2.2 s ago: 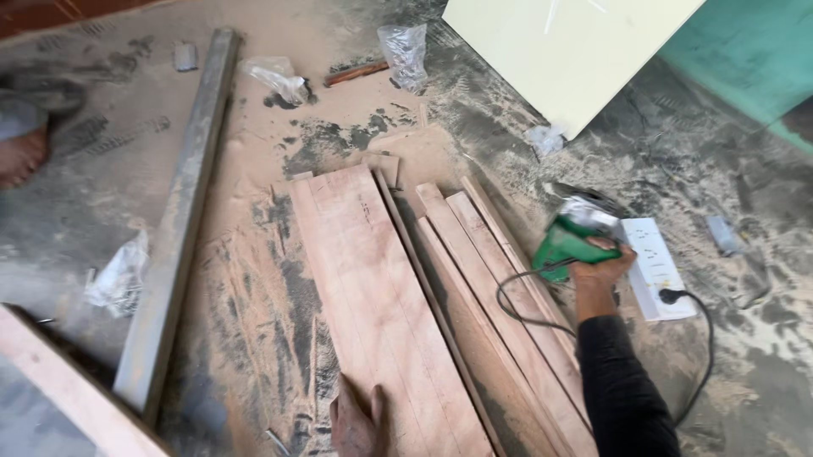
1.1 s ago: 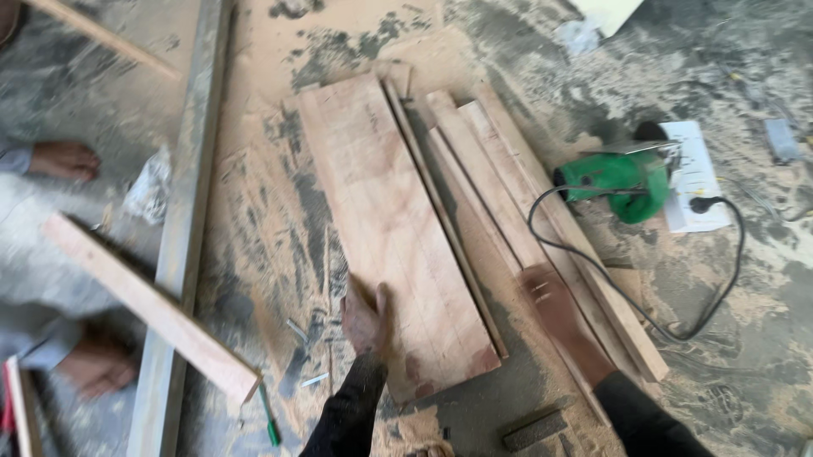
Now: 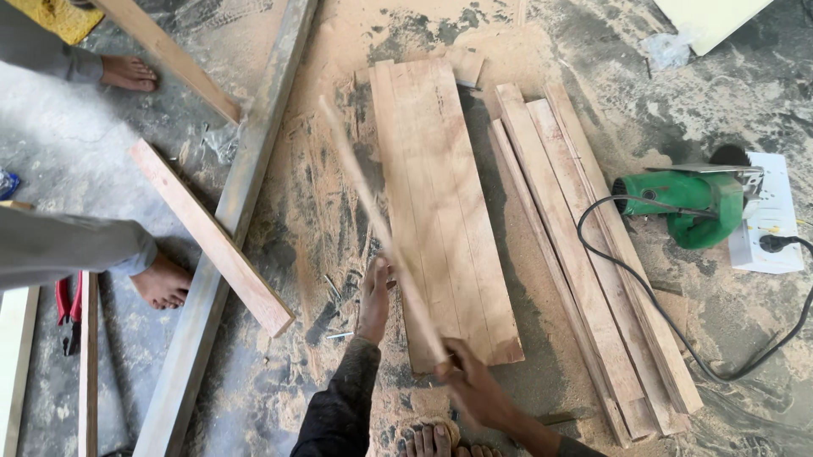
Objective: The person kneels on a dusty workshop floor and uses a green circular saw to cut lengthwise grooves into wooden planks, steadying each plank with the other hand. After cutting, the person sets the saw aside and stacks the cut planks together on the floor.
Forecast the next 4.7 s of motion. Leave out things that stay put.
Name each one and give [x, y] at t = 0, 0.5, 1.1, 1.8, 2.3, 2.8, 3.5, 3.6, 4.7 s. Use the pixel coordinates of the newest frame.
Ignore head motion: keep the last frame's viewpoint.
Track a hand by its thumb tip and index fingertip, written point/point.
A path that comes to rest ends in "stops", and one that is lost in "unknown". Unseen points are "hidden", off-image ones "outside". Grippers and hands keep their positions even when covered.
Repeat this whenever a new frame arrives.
green circular saw: [686, 203] [686, 203] [686, 203] [686, 203] [686, 203] [686, 203] [686, 203] [686, 203] [573, 367]
wide plywood plank with pencil lines: [445, 213] [442, 216] [438, 195] [440, 208] [440, 228] stops
thin wooden offcut strip: [384, 235] [350, 243] [334, 241] stops
left hand: [386, 261]/[384, 247] [364, 274]/[337, 257] [427, 251]/[393, 242] [434, 257]/[391, 247] [430, 277]/[389, 259] [425, 268]/[383, 254] [438, 273]/[397, 241] [439, 272]/[396, 241] [431, 273]/[389, 258]
right hand: [441, 368]/[438, 346] [492, 295]/[515, 279] [478, 283]/[480, 281] [484, 291]/[474, 299] [484, 319]/[489, 322] [477, 300]/[470, 305] [741, 251]/[673, 212] [731, 245]/[671, 208] [598, 358]/[574, 349]

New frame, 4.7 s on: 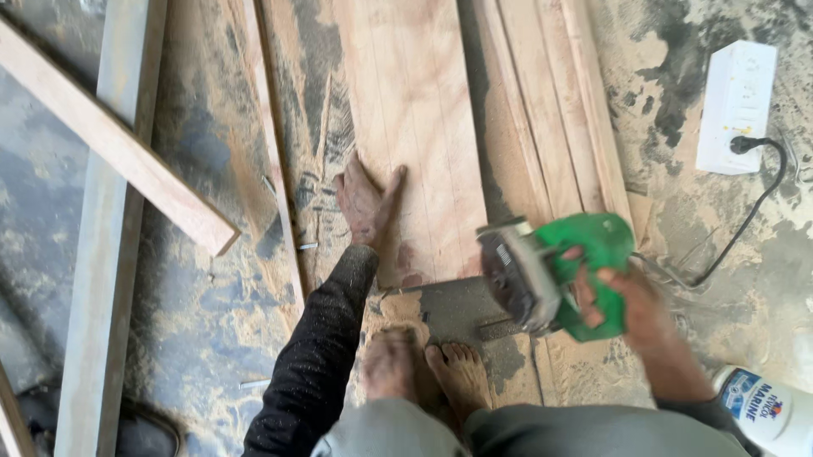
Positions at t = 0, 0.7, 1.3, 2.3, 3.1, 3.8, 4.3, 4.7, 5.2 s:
green circular saw: [559, 273] [529, 306] [521, 319] [522, 314] [521, 309] [517, 298] [519, 290] [519, 284] [516, 274]
wide plywood plank with pencil lines: [413, 108] [413, 127] [413, 131] [413, 133] [414, 132] [415, 128] stops
left hand: [406, 172]/[352, 154] [390, 165]/[354, 155] [391, 166]/[352, 155] [392, 167]/[356, 156] [395, 169]/[356, 156] [397, 168]/[359, 154] stops
right hand: [604, 270]/[573, 259] [576, 314]/[551, 310] [571, 327]/[545, 316] [568, 328]/[551, 324] [567, 337]/[547, 323] [567, 337]/[547, 318] [567, 328]/[548, 310] [566, 323]/[547, 305] [566, 310]/[546, 293]

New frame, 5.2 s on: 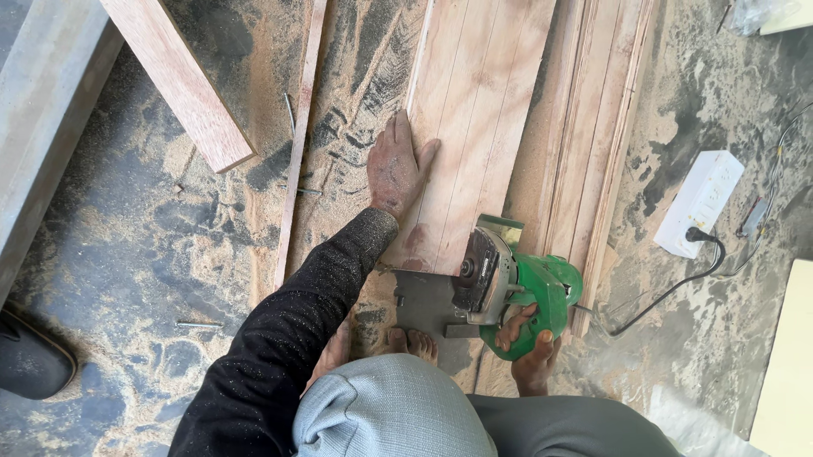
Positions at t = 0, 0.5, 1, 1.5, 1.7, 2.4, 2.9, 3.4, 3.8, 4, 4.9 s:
green circular saw: [516, 288] [519, 278] [522, 269] [526, 257] [527, 251] [531, 237] [533, 224] [537, 211] [538, 202] [539, 197] [548, 169]
wide plywood plank with pencil lines: [470, 107] [472, 100] [474, 94] [475, 86] [477, 84] stops
right hand: [550, 333]/[527, 311] [553, 320]/[531, 302] [534, 303]/[534, 289] [534, 291]/[537, 276] [534, 284]/[536, 271] [541, 272]/[543, 256] [543, 260]/[546, 242] [546, 244]/[549, 229] [548, 234]/[552, 218] [550, 229]/[552, 215] [559, 200]/[562, 184]

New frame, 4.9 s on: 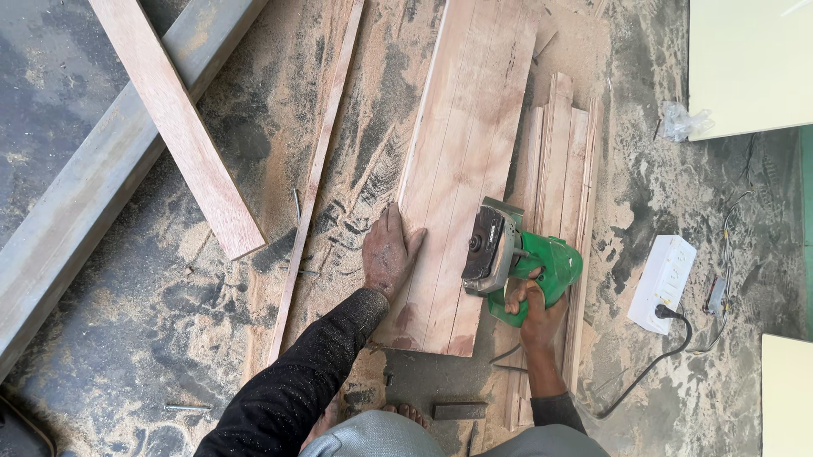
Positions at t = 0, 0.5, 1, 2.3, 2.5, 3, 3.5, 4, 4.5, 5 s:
green circular saw: [520, 258] [522, 246] [527, 230] [534, 187] [533, 182] [536, 168] [537, 155] [537, 143] [538, 129] [538, 114]
wide plywood plank with pencil lines: [456, 182] [457, 182] [456, 179] [457, 177] [456, 177] [457, 175] [456, 173] [454, 163] stops
right hand: [532, 286]/[533, 272] [533, 271]/[534, 260] [537, 252]/[537, 243] [544, 200]/[543, 193] [543, 194]/[543, 187] [544, 180]/[545, 171] [545, 163]/[544, 158] [547, 156]/[546, 148] [547, 142]/[546, 134] [549, 127]/[548, 120]

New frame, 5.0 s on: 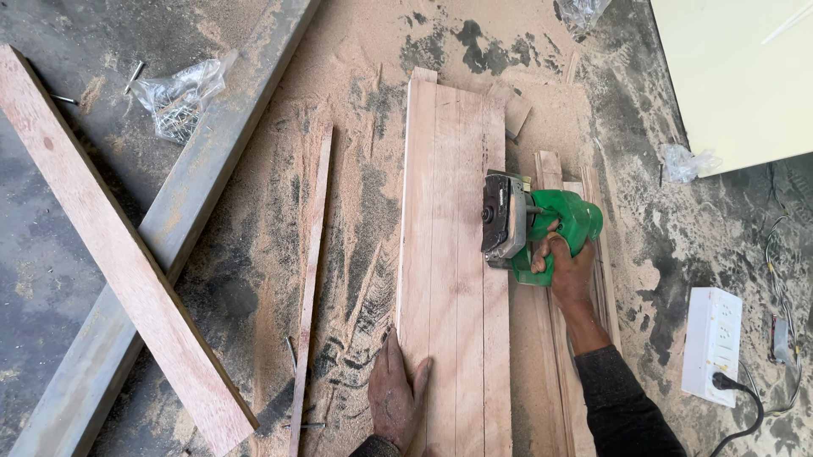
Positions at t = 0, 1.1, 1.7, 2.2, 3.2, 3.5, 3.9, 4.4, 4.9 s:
green circular saw: [537, 223] [535, 194] [533, 176] [531, 162] [530, 135] [528, 130] [528, 119] [522, 106] [534, 128]
wide plywood plank with pencil lines: [453, 279] [454, 279] [454, 279] [451, 280] [450, 276] [450, 275] [450, 275] [437, 273] [433, 267]
left hand: [428, 360]/[388, 332] [424, 356]/[388, 328] [425, 354]/[388, 329] [424, 353]/[388, 327] [426, 351]/[388, 323] [426, 351]/[388, 323] [430, 347]/[389, 320] stops
right hand: [552, 236]/[549, 228] [549, 200]/[548, 195] [546, 181]/[545, 176] [543, 166]/[543, 161] [540, 135]/[539, 133] [539, 129]/[538, 126] [538, 115]/[536, 110] [531, 104]/[529, 90] [537, 127]/[540, 111]

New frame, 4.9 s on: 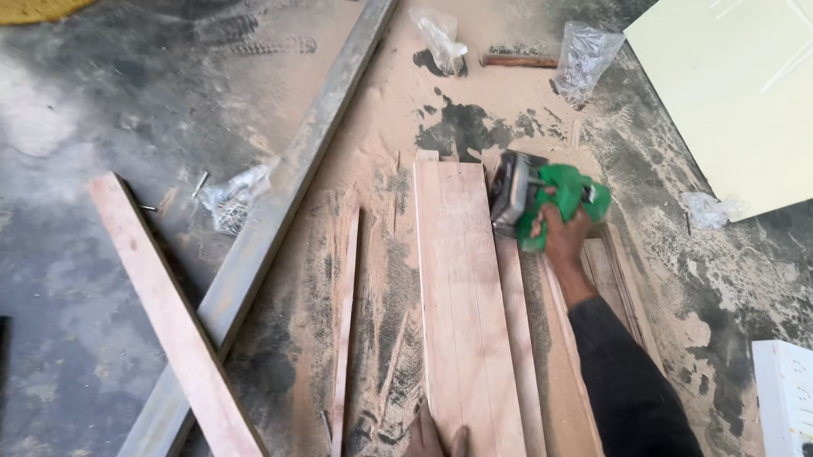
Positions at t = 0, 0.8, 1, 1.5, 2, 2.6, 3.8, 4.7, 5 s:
green circular saw: [544, 201] [809, 406] [791, 407] [765, 409] [775, 424] stops
wide plywood plank with pencil lines: [465, 338] [477, 368] [480, 369] [476, 381] [475, 391] [472, 395] [482, 408] [491, 398] [497, 402]
narrow plywood slat: [521, 336] [521, 336] [521, 336] [521, 336] [521, 336] [555, 439] outside stops
left hand: [467, 421]/[422, 391] [468, 440]/[421, 411] [471, 447]/[425, 420] [467, 455]/[417, 426] [466, 453]/[417, 423] [463, 456]/[415, 428] outside/[419, 437] outside/[452, 416] outside/[456, 430]
right hand: [546, 199]/[546, 185] outside outside outside/[776, 409] outside/[563, 446] outside outside outside outside

